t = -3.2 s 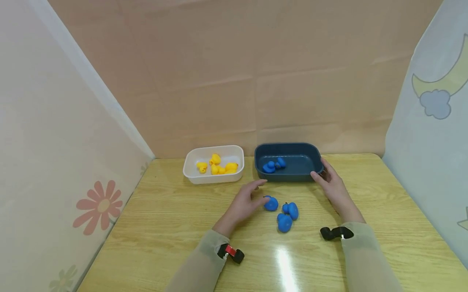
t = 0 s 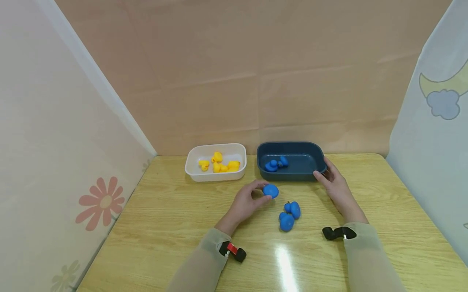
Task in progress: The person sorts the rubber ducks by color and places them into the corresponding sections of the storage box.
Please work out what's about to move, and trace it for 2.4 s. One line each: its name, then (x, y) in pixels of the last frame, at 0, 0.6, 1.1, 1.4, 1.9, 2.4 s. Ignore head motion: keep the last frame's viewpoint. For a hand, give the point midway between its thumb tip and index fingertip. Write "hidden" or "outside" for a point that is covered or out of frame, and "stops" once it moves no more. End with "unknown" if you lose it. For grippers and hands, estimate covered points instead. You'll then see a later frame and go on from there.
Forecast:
blue rubber duck: (271, 191) (265, 179) (265, 167) (269, 163) (273, 162) hidden
left hand: (275, 192) (269, 180) (270, 168) (274, 162) (277, 160) (276, 158)

